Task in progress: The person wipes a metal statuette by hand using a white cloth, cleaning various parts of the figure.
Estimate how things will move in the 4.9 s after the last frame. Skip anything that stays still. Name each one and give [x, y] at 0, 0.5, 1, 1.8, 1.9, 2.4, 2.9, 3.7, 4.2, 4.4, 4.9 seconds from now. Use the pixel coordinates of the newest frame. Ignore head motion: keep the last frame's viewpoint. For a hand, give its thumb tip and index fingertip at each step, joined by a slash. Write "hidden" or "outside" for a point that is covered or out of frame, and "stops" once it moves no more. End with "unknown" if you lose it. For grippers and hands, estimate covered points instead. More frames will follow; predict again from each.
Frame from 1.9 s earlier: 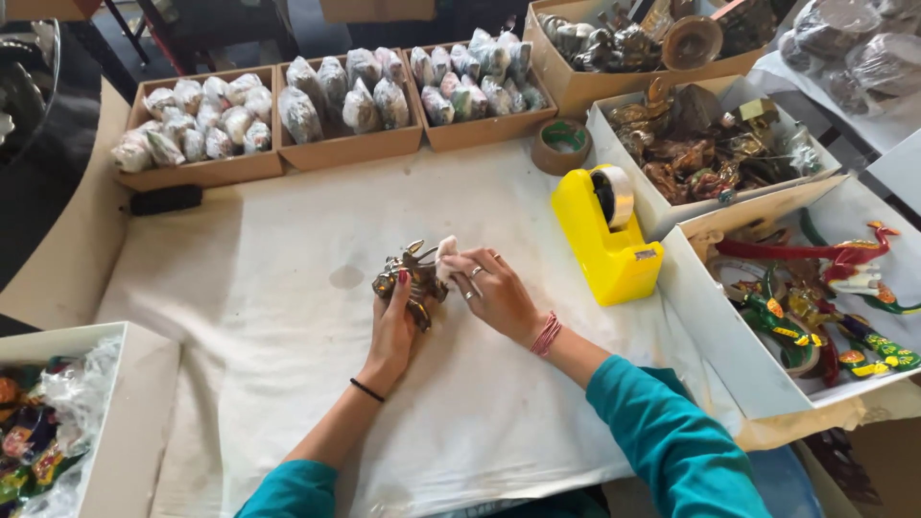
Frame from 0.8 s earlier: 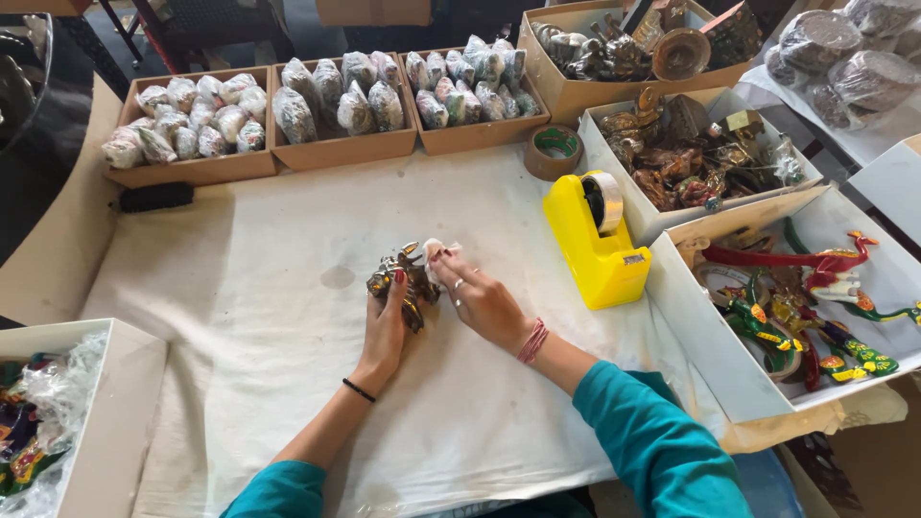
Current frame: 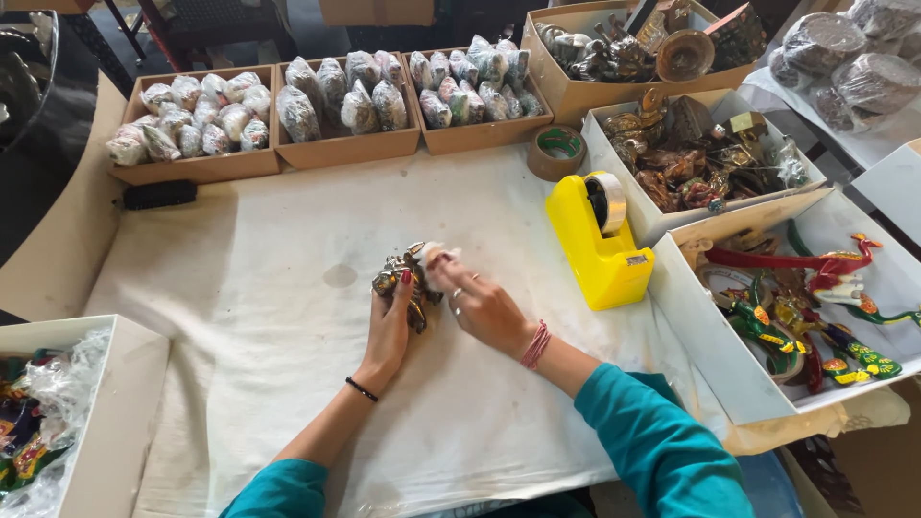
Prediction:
metal statuette: [404, 283] [404, 282] [405, 282] [401, 282] [402, 282] [404, 280] [413, 281] [425, 293] [419, 304] [422, 305] [431, 295]
white cloth: [435, 260] [426, 271] [438, 256] [431, 260] [429, 263] [431, 267] [451, 258] [414, 288] [418, 278] stops
left hand: [403, 277]/[411, 277] [403, 273]/[423, 267] [403, 275]/[416, 275] [397, 273]/[411, 267] [397, 274]/[413, 270] [405, 279]/[413, 279] [423, 290]/[394, 262] [442, 307]/[430, 276] [443, 310]/[422, 291] [443, 311]/[425, 282] [446, 314]/[425, 273]
right hand: [457, 294]/[433, 270] [448, 305]/[418, 287] [454, 295]/[437, 256] [442, 307]/[428, 262] [452, 306]/[429, 272] [453, 300]/[425, 288] [468, 280]/[453, 261] [453, 312]/[418, 304] [452, 299]/[423, 286] [452, 301]/[426, 287] [457, 304]/[434, 282]

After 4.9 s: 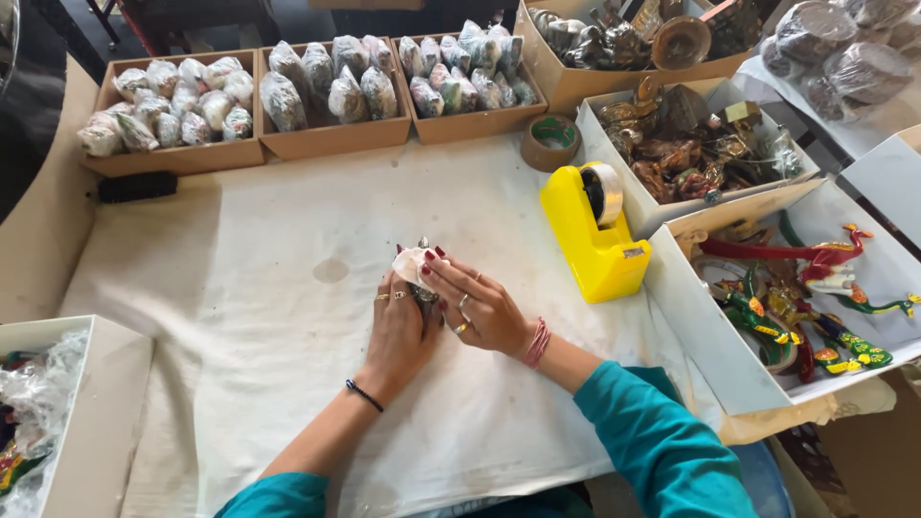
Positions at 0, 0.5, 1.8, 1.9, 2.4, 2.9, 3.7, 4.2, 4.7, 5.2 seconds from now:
white cloth: [413, 265] [406, 276] [432, 246] [432, 244] [450, 254] [454, 262] [439, 255] [439, 251] [435, 262] [425, 260]
left hand: [437, 304]/[415, 263] [436, 298]/[404, 264] [443, 303]/[393, 251] [444, 306]/[392, 258] [444, 306]/[407, 268] [450, 312]/[415, 262] [444, 309]/[413, 266] [444, 309]/[408, 278] [439, 311]/[412, 276] [427, 300]/[404, 262]
right hand: [449, 294]/[425, 272] [430, 303]/[417, 281] [444, 283]/[436, 249] [446, 285]/[436, 246] [458, 263]/[445, 251] [467, 264]/[454, 257] [460, 276]/[449, 233] [459, 274]/[444, 247] [452, 291]/[429, 262] [445, 302]/[409, 283]

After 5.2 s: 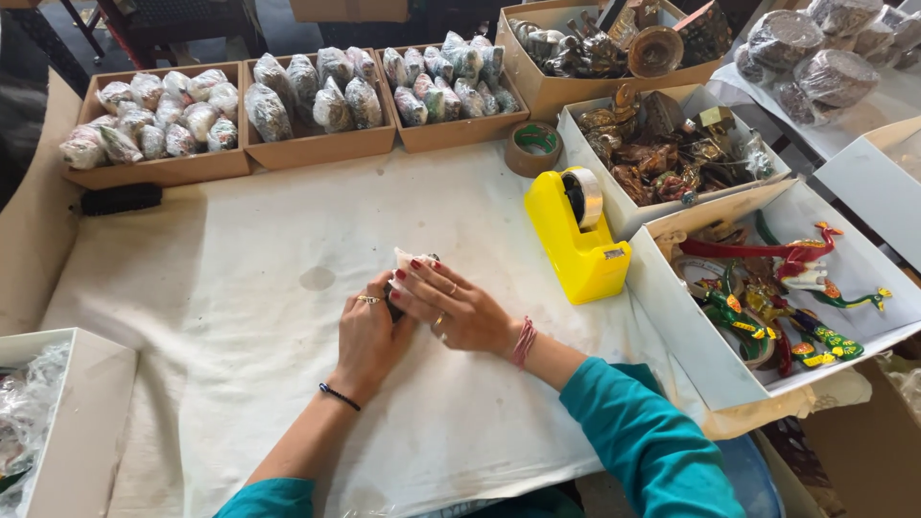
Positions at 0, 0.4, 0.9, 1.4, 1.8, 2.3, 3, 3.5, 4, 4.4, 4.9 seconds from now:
metal statuette: [399, 301] [404, 298] [418, 276] [412, 285] [411, 275] [411, 285] [408, 294] [409, 292] [415, 285] [407, 294] [410, 291]
white cloth: [410, 268] [408, 278] [411, 287] [421, 271] [414, 286] [427, 255] [407, 264] [407, 259] [421, 243] [405, 261] [396, 258]
right hand: [430, 309]/[394, 291] [438, 298]/[411, 299] [425, 314]/[404, 308] [442, 291]/[429, 285] [430, 303]/[413, 296] [454, 270]/[433, 258] [431, 289]/[401, 265] [433, 271]/[412, 254] [446, 260]/[438, 242] [427, 282]/[413, 259] [425, 276]/[411, 245]

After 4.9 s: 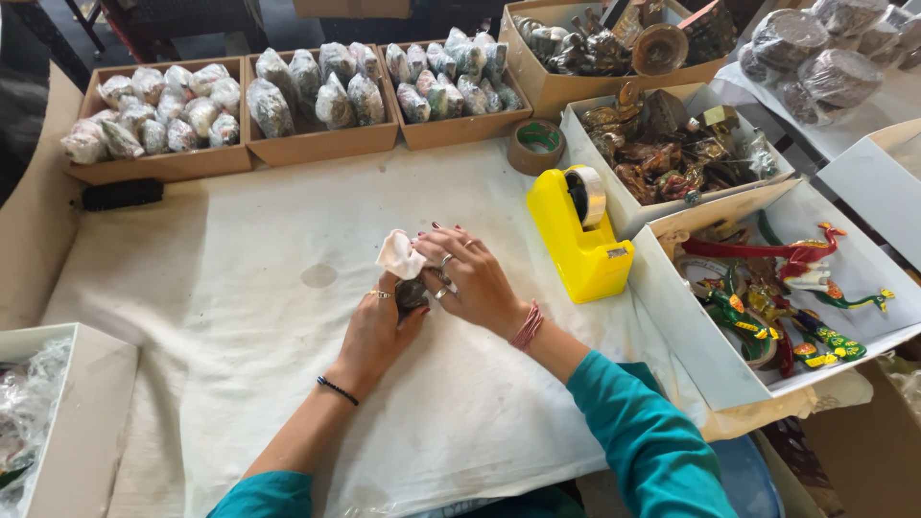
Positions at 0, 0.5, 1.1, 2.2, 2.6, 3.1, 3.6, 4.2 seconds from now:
metal statuette: [413, 288] [423, 260] [424, 264] [426, 264] [426, 261] [411, 296] stops
white cloth: [400, 255] [401, 283] [404, 291] [401, 294] [404, 294] [403, 271] [388, 273] [384, 278]
left hand: [423, 309]/[398, 259] [419, 311]/[380, 247] [418, 314]/[388, 248] [420, 315]/[413, 271] [420, 316]/[415, 271] [420, 310]/[402, 279] [414, 313]/[404, 309] [417, 314]/[407, 289]
right hand: [429, 273]/[416, 242] [423, 305]/[402, 288] [421, 310]/[402, 296] [428, 308]/[409, 289] [427, 307]/[409, 290] [424, 301]/[413, 264] [417, 283]/[402, 261] [417, 285]/[395, 265]

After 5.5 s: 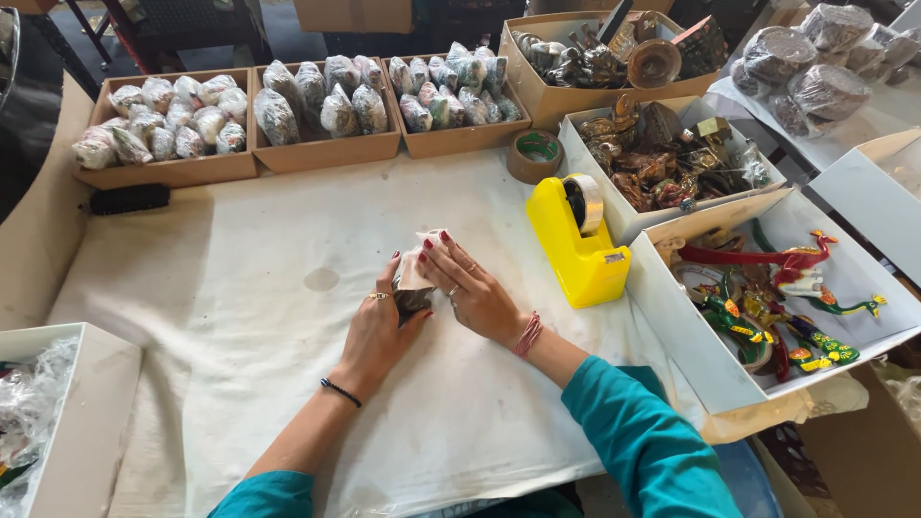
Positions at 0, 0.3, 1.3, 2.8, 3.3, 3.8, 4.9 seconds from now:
metal statuette: [414, 292] [420, 279] [416, 277] [424, 276] [420, 283] stops
white cloth: [419, 263] [437, 239] [449, 247] [466, 232] [418, 252] [413, 255] [421, 251]
left hand: [427, 312]/[392, 254] [428, 313]/[395, 258] [428, 311]/[397, 264] [430, 311]/[403, 266] [419, 315]/[410, 296] [422, 313]/[407, 296] [426, 312]/[407, 277]
right hand: [456, 280]/[420, 258] [453, 265]/[447, 260] [447, 275]/[450, 267] [487, 236]/[479, 228] [435, 296]/[393, 281] [427, 294]/[397, 279] [442, 279]/[412, 265]

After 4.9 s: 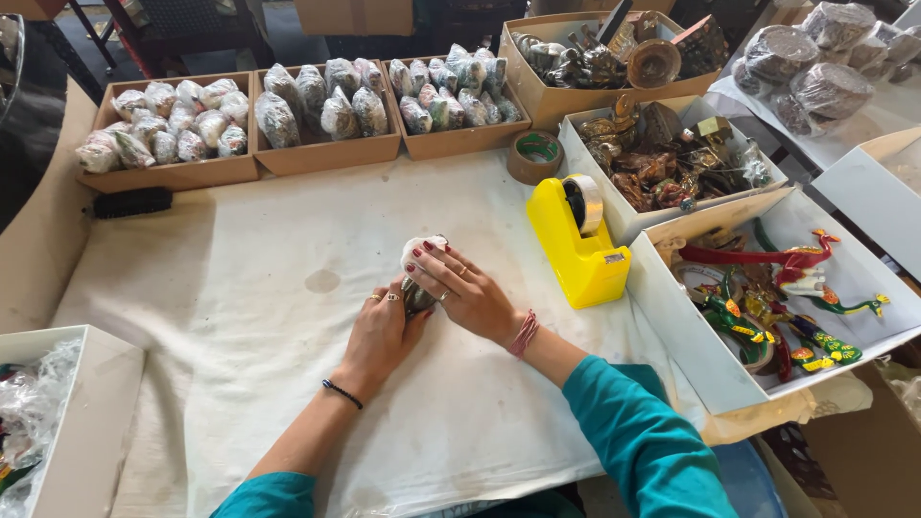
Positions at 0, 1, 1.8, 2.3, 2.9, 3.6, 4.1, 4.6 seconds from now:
metal statuette: [417, 289] [421, 279] [424, 273] [421, 282] [421, 279] [422, 267] stops
white cloth: [420, 252] [428, 242] [428, 242] [427, 242] [411, 258] [412, 284] [410, 304] [421, 296]
right hand: [441, 280]/[411, 266] [447, 268]/[430, 245] [454, 259]/[445, 251] [455, 270]/[429, 241] [438, 286]/[408, 269] [435, 301]/[411, 289] [427, 325]/[416, 314] [433, 308]/[426, 301]

